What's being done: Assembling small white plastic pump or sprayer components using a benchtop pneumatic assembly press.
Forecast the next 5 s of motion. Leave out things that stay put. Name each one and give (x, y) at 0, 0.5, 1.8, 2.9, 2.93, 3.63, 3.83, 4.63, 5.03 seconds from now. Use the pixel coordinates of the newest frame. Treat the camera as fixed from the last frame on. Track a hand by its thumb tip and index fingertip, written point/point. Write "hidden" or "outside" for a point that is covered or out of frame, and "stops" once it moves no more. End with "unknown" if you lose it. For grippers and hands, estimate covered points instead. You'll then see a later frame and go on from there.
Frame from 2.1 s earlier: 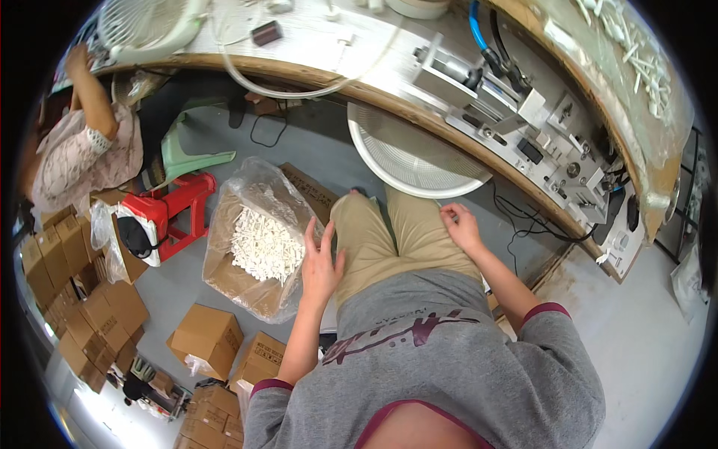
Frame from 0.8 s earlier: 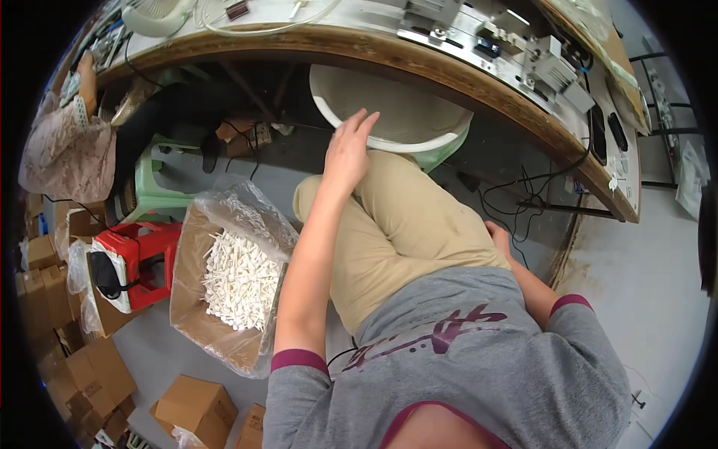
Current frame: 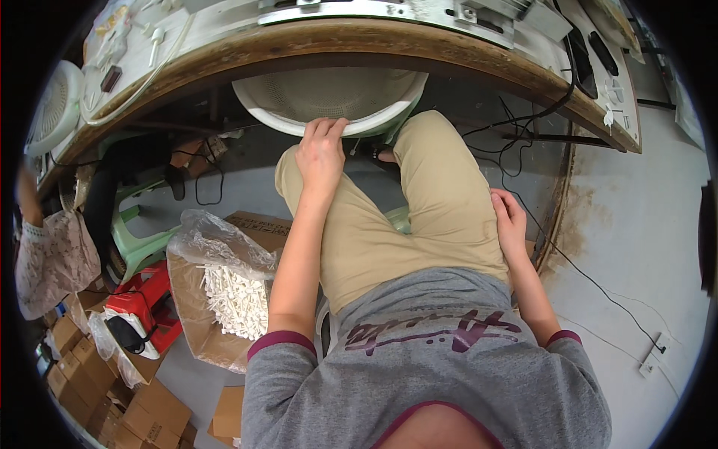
white round plastic mesh basket: (331, 94) (339, 96) (396, 94) (405, 93) (405, 92) (389, 92) (392, 86) (392, 112) (401, 107)
left hand: (336, 134)/(343, 121) (331, 141)/(336, 123) (391, 140)/(387, 125) (376, 148)/(395, 118) (377, 148)/(396, 118) (379, 156)/(383, 120) (389, 155)/(390, 118) (376, 155)/(380, 124) (383, 153)/(384, 145)
right hand: (493, 195)/(488, 191) (488, 195)/(485, 190) (394, 213)/(395, 203) (384, 211)/(384, 201) (385, 210)/(385, 201) (395, 196)/(391, 189) (380, 205)/(376, 184) (369, 198)/(362, 190) (361, 183)/(356, 178)

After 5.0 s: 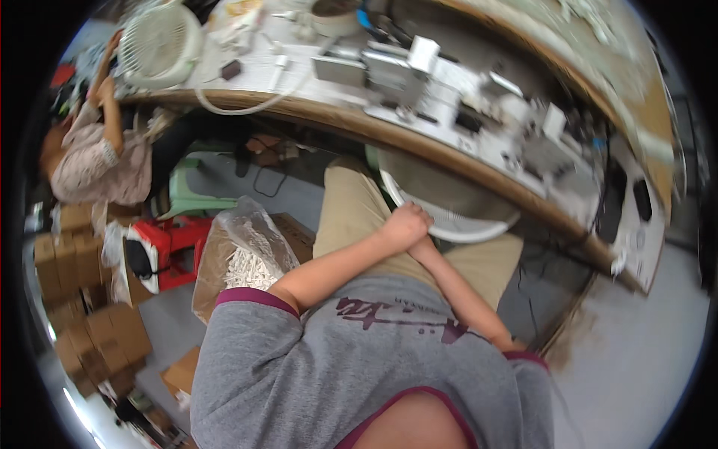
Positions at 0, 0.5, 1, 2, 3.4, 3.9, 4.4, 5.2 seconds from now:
white round plastic mesh basket: (449, 200) (432, 207) (432, 206) (455, 208) stops
white plastic capped stem: hidden hidden hidden hidden hidden outside (560, 25) (475, 103)
white plastic capped stem: hidden hidden hidden hidden hidden hidden (543, 15) (562, 42)
left hand: (420, 231)/(424, 224) (408, 258)/(412, 244) (401, 254)/(411, 231) (464, 23)/(483, 0) outside outside (524, 38)/(553, 9) (453, 153)/(461, 136)
right hand: (393, 245)/(392, 238) (411, 287)/(415, 266) (468, 252)/(469, 247) (600, 198)/(631, 210) unknown

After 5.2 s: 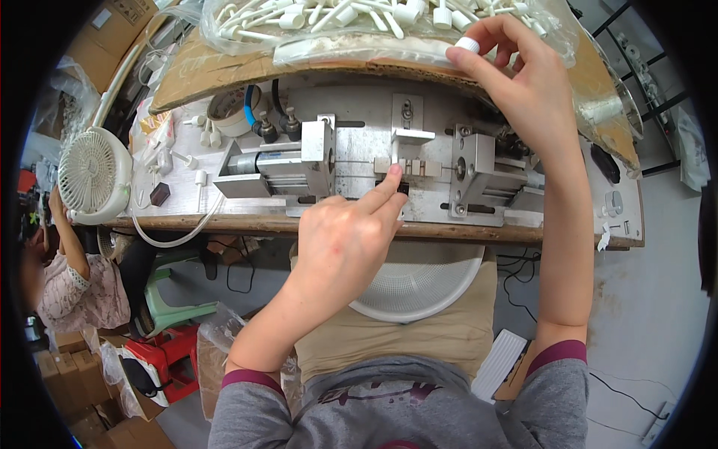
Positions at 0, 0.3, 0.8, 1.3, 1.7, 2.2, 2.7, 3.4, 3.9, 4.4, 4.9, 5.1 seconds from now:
white plastic capped stem: (395, 159) (392, 157) (356, 284) hidden hidden hidden hidden hidden hidden hidden hidden hidden
white plastic capped stem: (467, 47) (457, 83) (393, 208) hidden hidden hidden hidden hidden hidden hidden hidden hidden
white plastic capped stem: hidden hidden (347, 3) (463, 194) (590, 220) (630, 224) hidden hidden hidden hidden hidden hidden
white plastic capped stem: hidden hidden hidden hidden hidden hidden outside (395, 172) (396, 160) hidden hidden hidden
white plastic capped stem: hidden hidden hidden hidden hidden hidden hidden hidden hidden (421, 158) (396, 162) (396, 161)
white plastic capped stem: hidden hidden hidden hidden hidden hidden hidden hidden (563, 27) (462, 206) (486, 206) (482, 209)
left hand: (389, 224)/(392, 203) (391, 228)/(394, 200) (342, 5)/outside (456, 198)/(465, 187) (482, 268)/(513, 189) outside (344, 2)/outside (397, 234)/(402, 209) (395, 224)/(396, 202) (430, 217)/(437, 180) (387, 227)/(398, 202) (383, 227)/(394, 201)
right hand: (454, 55)/(467, 44) (452, 117)/(464, 84) (405, 224)/(402, 204) (458, 245)/(485, 210) (612, 232)/(607, 222) (620, 213)/(629, 213) (500, 27)/(511, 18) (472, 31)/(471, 20) (546, 19)/(541, 17) (436, 203)/(443, 192) (494, 193)/(467, 206) (483, 202)/(468, 199)

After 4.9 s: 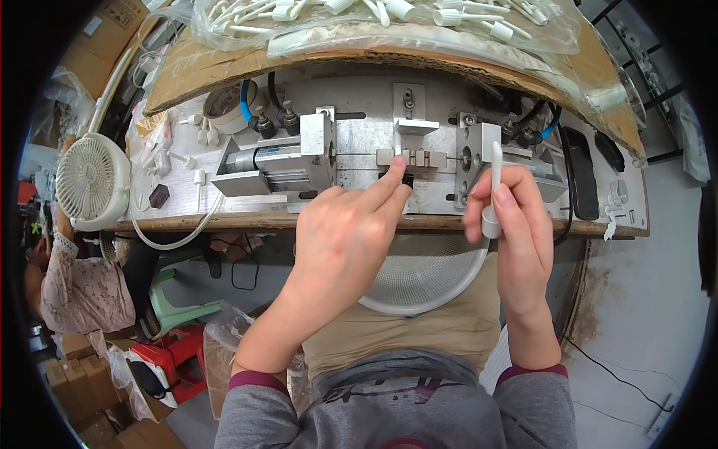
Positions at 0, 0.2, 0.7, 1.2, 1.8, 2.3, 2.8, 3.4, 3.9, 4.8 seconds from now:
white plastic capped stem: (494, 196) (489, 200) (392, 180) (395, 150) hidden hidden hidden hidden hidden hidden
white plastic capped stem: hidden hidden hidden hidden (460, 203) (414, 237) (397, 168) (396, 173) hidden hidden
white plastic capped stem: hidden hidden hidden hidden (457, 176) (461, 200) (464, 222) (469, 228) (399, 157) hidden
white plastic capped stem: hidden hidden hidden hidden (508, 186) (455, 312) (495, 270) (517, 233) (514, 235) (399, 160)
white plastic capped stem: hidden hidden hidden hidden (519, 211) (469, 321) (498, 299) (533, 252) (531, 274) (530, 288)
left hand: (391, 219)/(402, 194) (386, 220)/(397, 193) (392, 225)/(393, 191) (396, 220)/(399, 192) (418, 233)/(436, 192) (411, 271)/(430, 217) (391, 230)/(399, 203) (423, 254)/(436, 214) (389, 221)/(398, 196) (392, 225)/(399, 199)
right hand: (501, 183)/(474, 197) (490, 192)/(474, 190) (488, 32)/(491, 7) (487, 9)/(501, 4) (454, 190)/(435, 168) (435, 271)/(423, 230) (443, 225)/(459, 209) (467, 214)/(465, 218) (477, 217)/(461, 200) (488, 227)/(481, 218)

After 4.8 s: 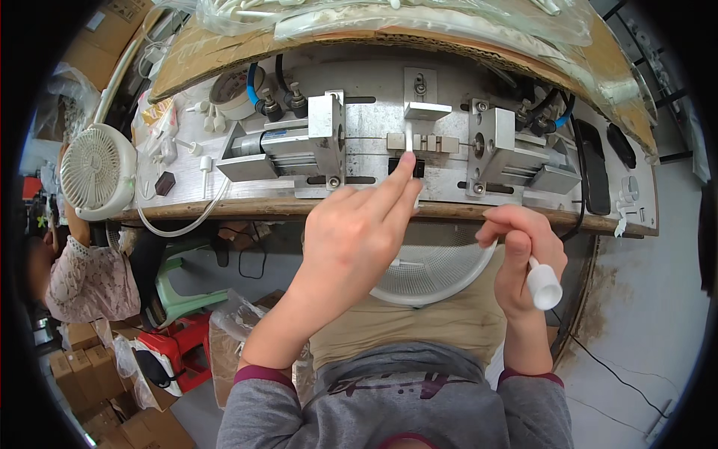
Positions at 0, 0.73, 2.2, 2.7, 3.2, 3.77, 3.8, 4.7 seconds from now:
white plastic capped stem: (542, 281) (412, 174) hidden hidden (490, 272) (439, 283) (438, 284) (391, 185)
small white plastic tip: hidden hidden hidden hidden (516, 237) (473, 236) (473, 236) (388, 133)
left hand: (401, 212)/(410, 185) (422, 227)/(421, 186) outside outside (469, 301)/(494, 271) (423, 314)/(435, 288) (423, 315)/(435, 290) (393, 236)/(392, 200)
right hand: (500, 216)/(493, 207) (476, 21)/outside (616, 218)/(618, 214) (626, 201)/(624, 203) (503, 252)/(493, 243) (491, 201)/(474, 210) (491, 203)/(472, 214) outside

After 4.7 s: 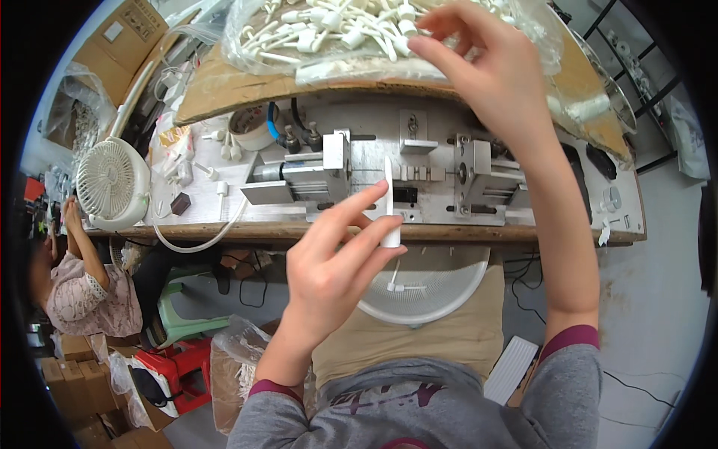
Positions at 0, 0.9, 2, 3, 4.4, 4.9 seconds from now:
white plastic capped stem: (390, 209) (405, 165) hidden hidden hidden hidden
small white plastic tip: (388, 166) (405, 151) hidden hidden hidden hidden
white plastic capped stem: hidden outside (405, 167) hidden hidden hidden
white plastic capped stem: hidden hidden (501, 203) (409, 194) hidden hidden
white plastic capped stem: hidden hidden hidden (341, 16) (405, 179) (405, 164)
bunch of white plastic capped stems: hidden hidden hidden hidden (354, 25) (449, 27)
left hand: (393, 251)/(392, 220) (403, 229)/(405, 205) (403, 226)/(405, 207) (342, 30)/(335, 9) (403, 236)/(403, 215) (407, 225)/(409, 202)
right hand: (423, 34)/(422, 19) (455, 10)/(458, 13) (476, 235)/(501, 171) (409, 231)/(413, 216) (383, 39)/(390, 27) (467, 28)/(460, 17)

